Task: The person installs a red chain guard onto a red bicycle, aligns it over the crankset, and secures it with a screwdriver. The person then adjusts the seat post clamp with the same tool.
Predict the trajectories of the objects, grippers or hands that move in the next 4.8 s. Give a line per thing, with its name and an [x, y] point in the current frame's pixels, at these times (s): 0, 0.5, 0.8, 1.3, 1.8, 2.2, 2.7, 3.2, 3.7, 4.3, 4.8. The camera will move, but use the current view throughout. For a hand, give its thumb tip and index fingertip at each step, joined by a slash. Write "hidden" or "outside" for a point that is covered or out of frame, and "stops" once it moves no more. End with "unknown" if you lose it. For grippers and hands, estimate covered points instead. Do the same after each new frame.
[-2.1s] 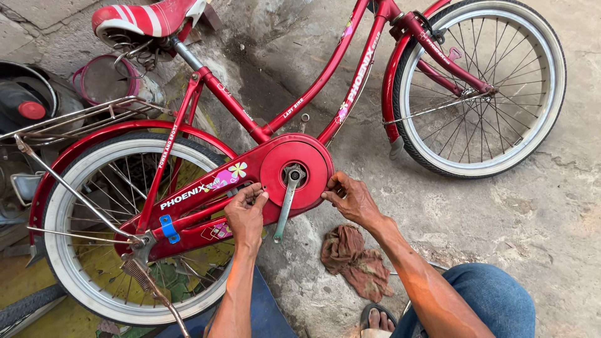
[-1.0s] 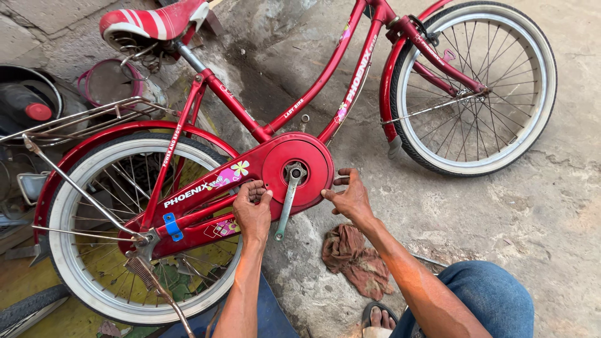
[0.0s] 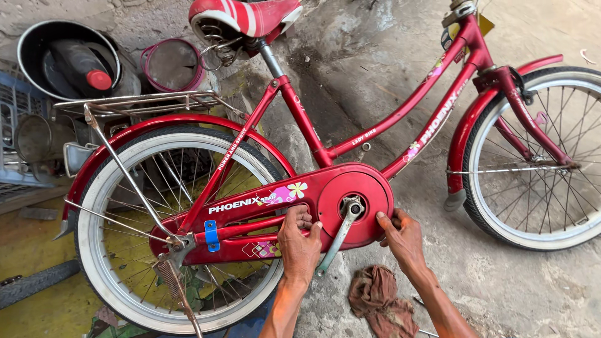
left hand: [319, 224]/[309, 210] [323, 230]/[316, 212] [328, 228]/[321, 212] [331, 229]/[324, 215] [331, 232]/[325, 214] [332, 231]/[328, 214] [329, 222]/[322, 211] [325, 219]/[316, 212] [318, 219]/[310, 213] stops
right hand: [380, 214]/[381, 214] [386, 215]/[394, 206] [358, 226]/[368, 207] [345, 238]/[352, 203] [347, 235]/[352, 211] [345, 235]/[348, 215] [337, 237]/[338, 218] [339, 230]/[346, 210] [365, 205]/[390, 178] [362, 202]/[375, 169] [363, 202]/[367, 178]

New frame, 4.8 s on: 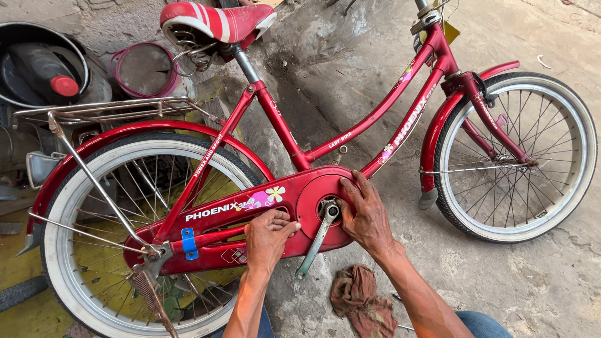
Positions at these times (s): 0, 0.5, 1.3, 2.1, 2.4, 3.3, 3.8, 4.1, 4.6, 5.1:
right hand: [340, 203]/[343, 179] [342, 203]/[346, 180] [346, 212]/[356, 177] [331, 237]/[374, 199] [331, 236]/[375, 198] [328, 239]/[374, 197] [360, 208]/[356, 206] [348, 222]/[355, 202] [335, 240]/[357, 208] [334, 238]/[355, 209]

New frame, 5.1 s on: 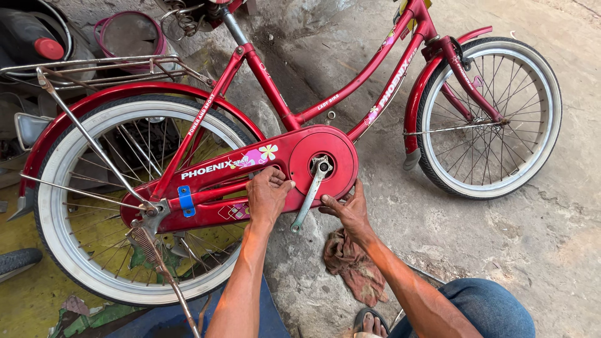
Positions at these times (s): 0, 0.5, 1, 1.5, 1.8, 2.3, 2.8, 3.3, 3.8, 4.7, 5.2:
reddish-brown rag: [353, 266] [353, 266] [352, 261] [352, 256] [352, 255] [355, 264] [337, 267] stops
thin metal rod: hidden hidden [416, 289] [416, 289] [416, 289] [416, 289] [416, 289] [402, 288] [398, 288] [405, 264] [353, 230]
left hand: [293, 183]/[284, 180] [295, 181]/[285, 177] [298, 179]/[289, 174] [298, 178]/[289, 178] [297, 178]/[289, 178] [298, 181]/[288, 175] [303, 185]/[290, 174] [306, 186]/[290, 174] stops
right hand: [324, 196]/[343, 171] [343, 207]/[341, 212] [316, 244]/[320, 242] [310, 242]/[310, 234] [311, 241]/[312, 235] [315, 231]/[314, 227] [390, 243]/[392, 241] [412, 284]/[410, 279] [412, 284]/[412, 280] [412, 261]/[420, 262] [378, 232]/[374, 225]

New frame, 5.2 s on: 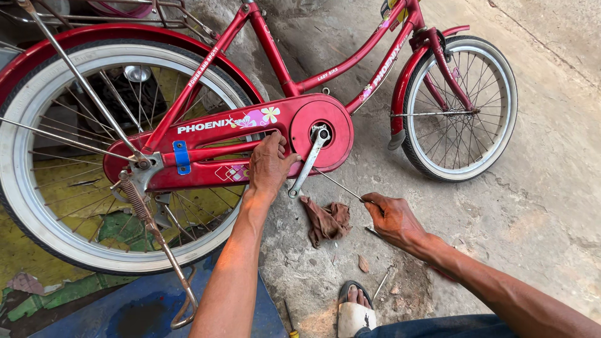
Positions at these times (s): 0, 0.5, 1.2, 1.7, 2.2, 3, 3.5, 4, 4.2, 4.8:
thin metal rod: [351, 192] [345, 200] [353, 190] [354, 185] [354, 185] [373, 208] [378, 238] stops
right hand: [367, 203]/[361, 198] [359, 212]/[351, 211] [370, 202]/[362, 191] [371, 196]/[361, 188] [375, 198]/[363, 193] [376, 210]/[371, 217] [335, 156]/[332, 153] [330, 158]/[329, 151] [328, 159]/[328, 153] [313, 167]/[329, 153]

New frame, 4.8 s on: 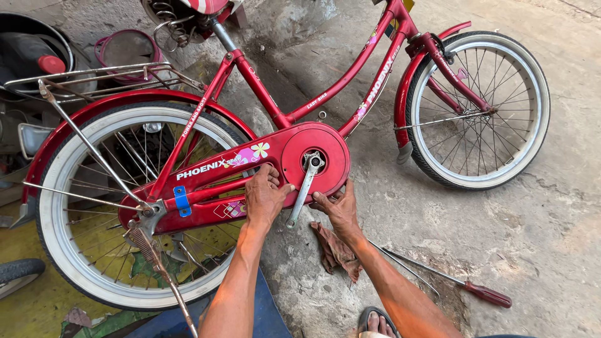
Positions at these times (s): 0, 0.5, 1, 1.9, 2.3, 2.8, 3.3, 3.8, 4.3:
left hand: [295, 187]/[278, 178] [292, 189]/[277, 180] [280, 178]/[274, 175] [288, 186]/[274, 189] [285, 189]/[269, 185] [289, 192]/[272, 188] [291, 191]/[275, 187] stops
right hand: [316, 193]/[334, 175] [314, 194]/[331, 177] [310, 189]/[332, 174] [321, 178]/[346, 164] [316, 181]/[343, 167] [323, 177]/[353, 163] [326, 163]/[340, 145] [329, 162]/[337, 144] [335, 161]/[335, 153]

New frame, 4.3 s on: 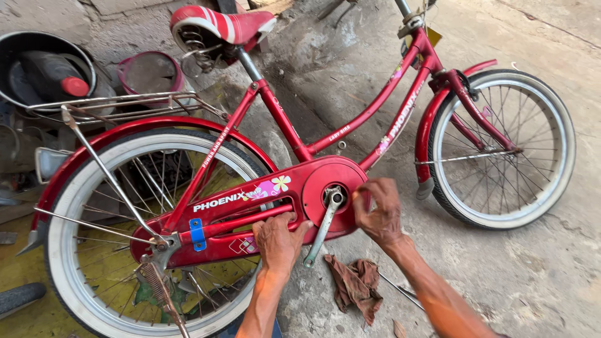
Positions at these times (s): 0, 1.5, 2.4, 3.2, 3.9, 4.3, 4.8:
left hand: [312, 225]/[293, 215] [315, 223]/[294, 213] [306, 215]/[292, 216] [304, 216]/[291, 219] [305, 214]/[295, 216] stops
right hand: [355, 196]/[356, 187] [356, 224]/[362, 215] [354, 228]/[357, 218] [353, 232]/[370, 211] [338, 226]/[347, 214] [336, 241]/[344, 229] [325, 285]/[325, 274]

